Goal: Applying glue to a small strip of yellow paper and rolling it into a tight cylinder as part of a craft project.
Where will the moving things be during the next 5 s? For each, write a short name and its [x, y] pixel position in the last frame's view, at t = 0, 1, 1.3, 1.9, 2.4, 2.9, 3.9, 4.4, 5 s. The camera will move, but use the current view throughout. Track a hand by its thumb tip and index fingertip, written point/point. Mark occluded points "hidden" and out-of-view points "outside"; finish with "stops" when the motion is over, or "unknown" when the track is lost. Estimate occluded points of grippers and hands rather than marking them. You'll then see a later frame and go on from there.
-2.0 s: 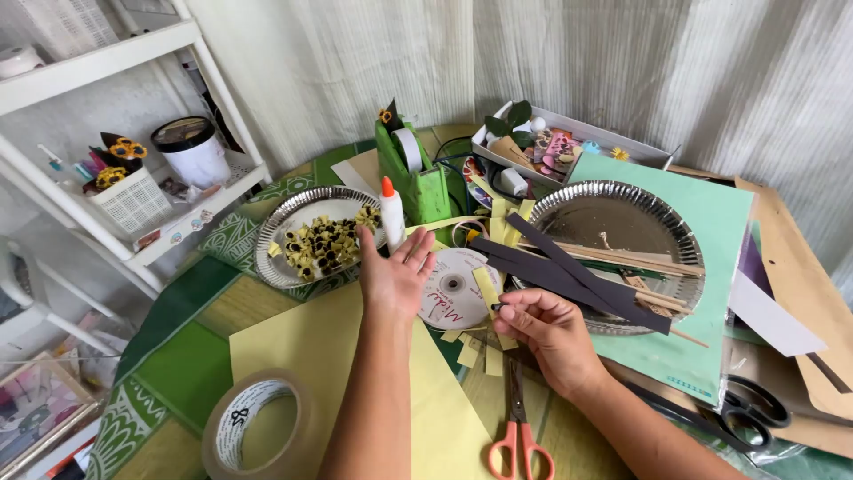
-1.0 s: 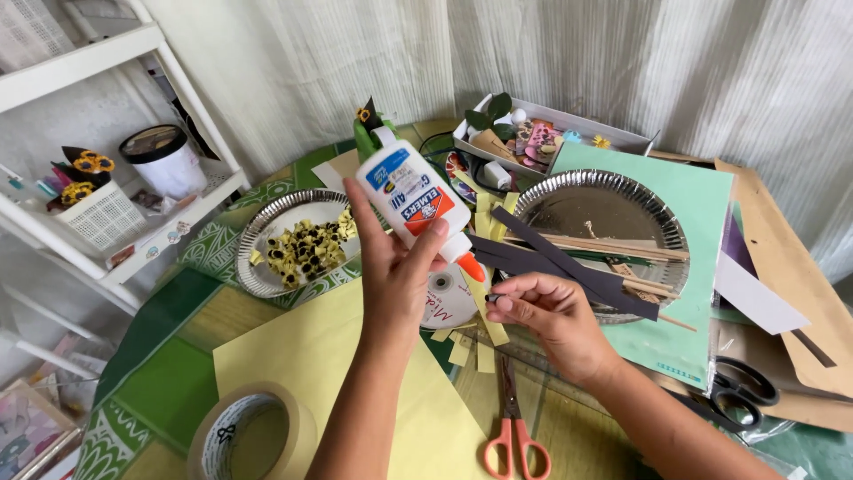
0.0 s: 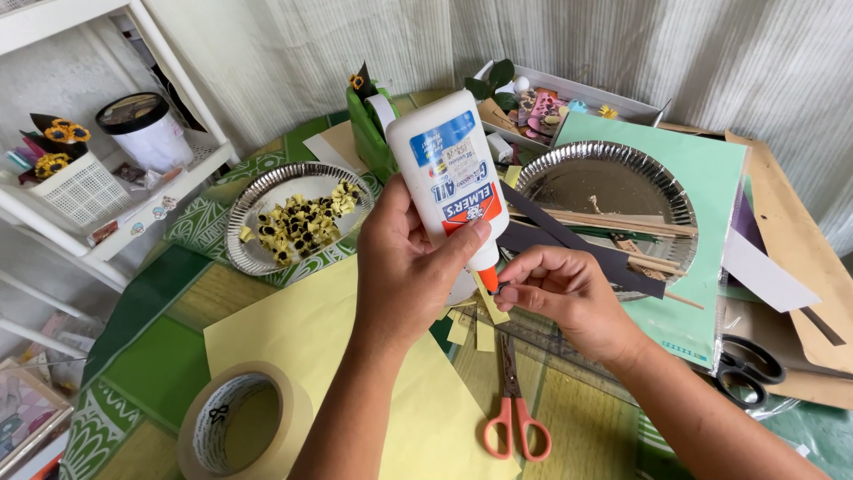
white glue bottle with orange cap: [450, 177] [450, 182] [449, 183] [438, 182] [373, 212] [368, 202] [370, 211] stops
fringed yellow paper strip: [489, 296] [489, 296] [489, 296] [489, 296] [489, 296] [489, 296] [488, 284] [489, 296] [511, 308]
small black paper roll: [497, 291] [497, 293] [491, 295] [490, 293] [497, 279] [504, 266] [523, 247] [529, 243] [515, 259]
left hand: [488, 224]/[453, 181] [485, 223]/[452, 187] [487, 221]/[452, 185] [470, 218]/[434, 183] [362, 194]/[376, 209] [346, 201]/[370, 207] [475, 316]/[495, 295] [478, 286]/[481, 288] [510, 283]/[520, 300]
right hand: [507, 295]/[502, 280] [503, 300]/[501, 289] [500, 300]/[498, 291] [497, 301]/[498, 289] [505, 285]/[505, 272] [511, 275]/[510, 262] [530, 254]/[531, 241] [535, 249]/[537, 239] [518, 263]/[525, 251]

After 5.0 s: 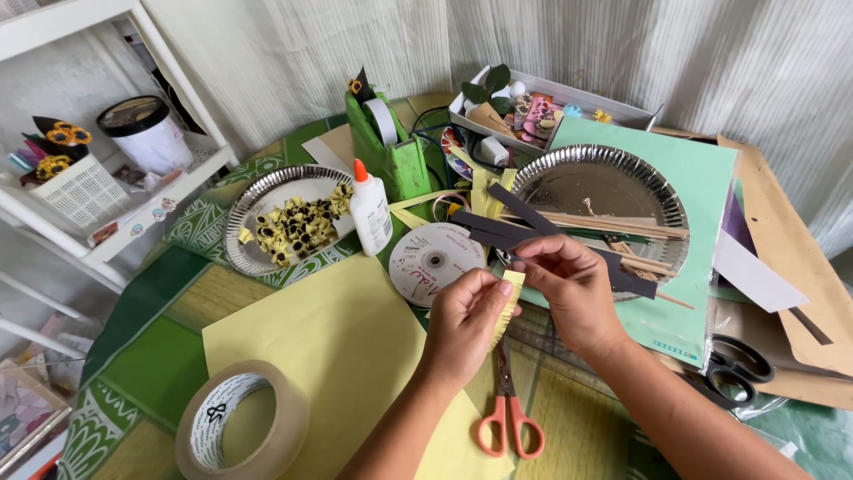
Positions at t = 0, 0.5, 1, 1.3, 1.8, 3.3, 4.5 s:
fringed yellow paper strip: [508, 301] [505, 281] [496, 282] [495, 283] [494, 287] [490, 282] [566, 433]
left hand: [508, 283]/[518, 300] [503, 281]/[510, 296] [498, 277]/[502, 295] [495, 276]/[501, 297] [495, 276]/[501, 296] [502, 272]/[509, 266] [556, 397]/[548, 373]
right hand: [516, 264]/[524, 252] [512, 271]/[520, 264] [503, 275]/[511, 267] [501, 277]/[510, 269] [505, 277]/[513, 270] [513, 279]/[517, 269] [562, 382]/[553, 381]

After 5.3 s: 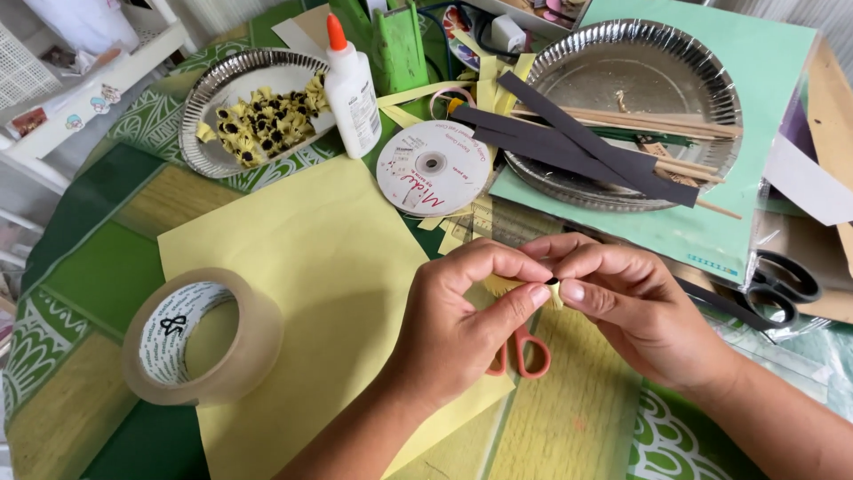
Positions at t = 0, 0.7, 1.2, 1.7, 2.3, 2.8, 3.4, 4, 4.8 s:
fringed yellow paper strip: [550, 295] [552, 309] [548, 297] [545, 291] [545, 291] [544, 293] [507, 290] [511, 304] [519, 307]
small black paper roll: [553, 281] [553, 296] [553, 286] [553, 282] [556, 282] [551, 284] [550, 286] [569, 303] [574, 297]
left hand: [546, 289]/[546, 285] [545, 301]/[548, 297] [544, 291]/[542, 290] [544, 286]/[538, 287] [541, 286]/[540, 287] [535, 289]/[533, 291] [542, 290]/[525, 288] [561, 306]/[537, 300] [551, 304]/[541, 307]
right hand: [568, 292]/[550, 290] [566, 300]/[551, 299] [567, 292]/[567, 286] [572, 291]/[559, 281] [565, 290]/[558, 281] [563, 291]/[554, 286] [564, 292]/[545, 285] [569, 322]/[567, 305] [574, 314]/[569, 302]

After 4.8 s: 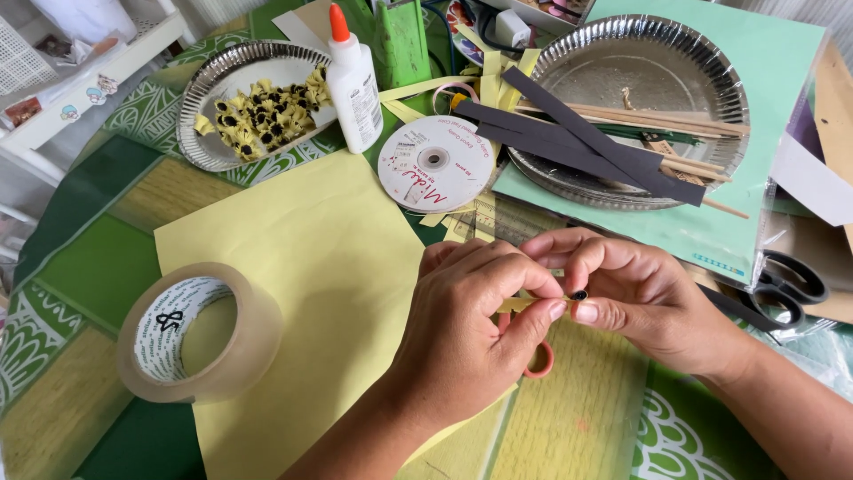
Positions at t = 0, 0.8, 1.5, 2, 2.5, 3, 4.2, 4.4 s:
fringed yellow paper strip: [522, 304] [531, 297] [535, 291] [552, 292] [569, 293] [544, 294] [572, 303] [570, 302]
left hand: [556, 301]/[545, 304] [561, 292]/[544, 302] [567, 282]/[576, 289] [566, 289]/[573, 277] [560, 290]/[553, 306] [559, 297]/[555, 290] [565, 287]/[552, 300] [565, 288]/[547, 298]
right hand: [579, 312]/[574, 300] [581, 296]/[572, 296] [579, 300]/[562, 289] [568, 302]/[552, 287] [576, 303]/[578, 290] [581, 304]/[578, 292] [582, 301]/[572, 294] [582, 299]/[568, 295]

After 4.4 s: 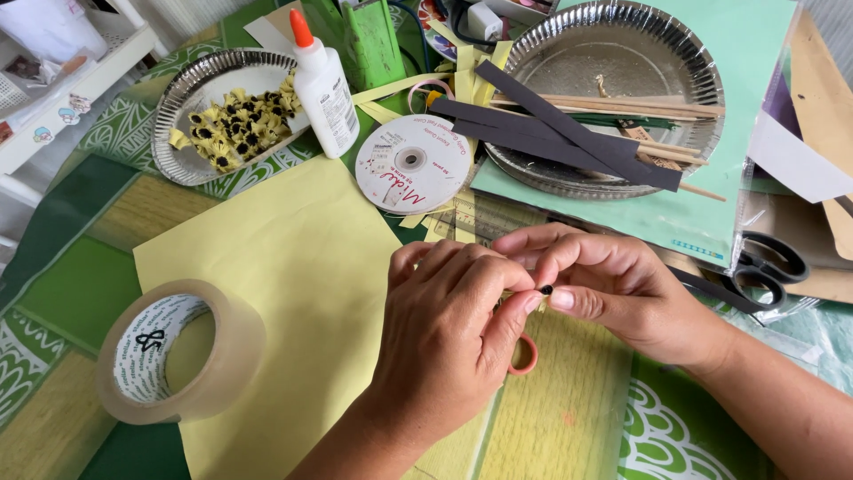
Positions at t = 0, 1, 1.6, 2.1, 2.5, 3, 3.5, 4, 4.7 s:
fringed yellow paper strip: [540, 301] [490, 295] [490, 292] [497, 296] [528, 295] [515, 298] [528, 276] [533, 277] [531, 284]
small black paper roll: [545, 289] [541, 288] [540, 286] [535, 284] [535, 279] [535, 273] [536, 268] hidden hidden
left hand: [531, 289]/[516, 299] [536, 290]/[498, 281] [528, 282]/[505, 287] [531, 283]/[524, 279] [517, 288]/[529, 280] [520, 288]/[533, 269] [518, 275]/[529, 268] [510, 277]/[524, 281] [505, 279]/[536, 270]
right hand: [554, 297]/[541, 293] [548, 302]/[525, 289] [549, 297]/[521, 284] [548, 294]/[517, 286] [540, 284]/[503, 285] [534, 294]/[506, 279] [538, 287]/[527, 272] [534, 290]/[522, 279] [531, 297]/[515, 284]

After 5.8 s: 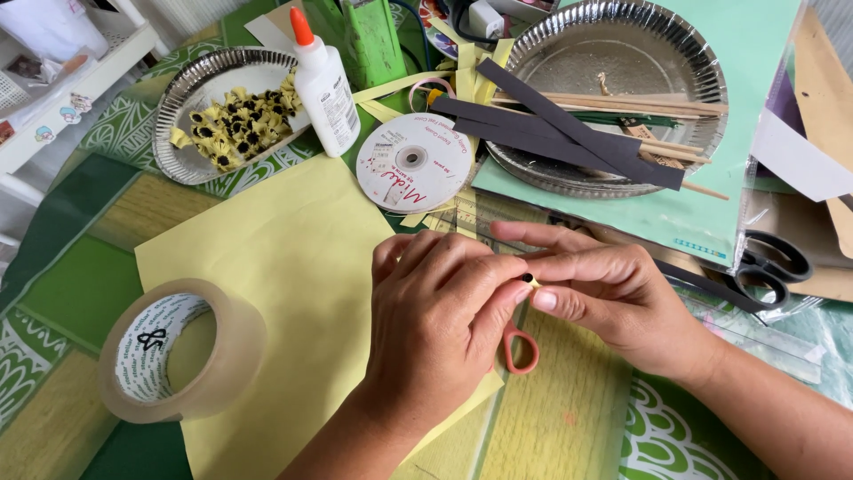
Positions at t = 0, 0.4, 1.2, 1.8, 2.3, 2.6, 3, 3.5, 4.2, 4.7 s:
fringed yellow paper strip: [533, 283] [533, 286] [536, 301] [532, 290] [524, 286] [527, 286] stops
left hand: [522, 272]/[516, 277] [524, 274]/[515, 272] [525, 283]/[534, 278] [521, 282]/[526, 275] [510, 278]/[515, 274] [513, 280]/[517, 273] [510, 274]/[517, 269] [512, 273]/[516, 268] [510, 274]/[515, 269] [518, 282]/[524, 272]
right hand: [538, 300]/[509, 272] [547, 290]/[521, 278] [551, 297]/[510, 297] [534, 321]/[494, 279] [543, 303]/[532, 278] [541, 296]/[547, 286] [536, 310]/[546, 289] [539, 299]/[539, 283] [556, 279]/[551, 278] [555, 284]/[538, 264]

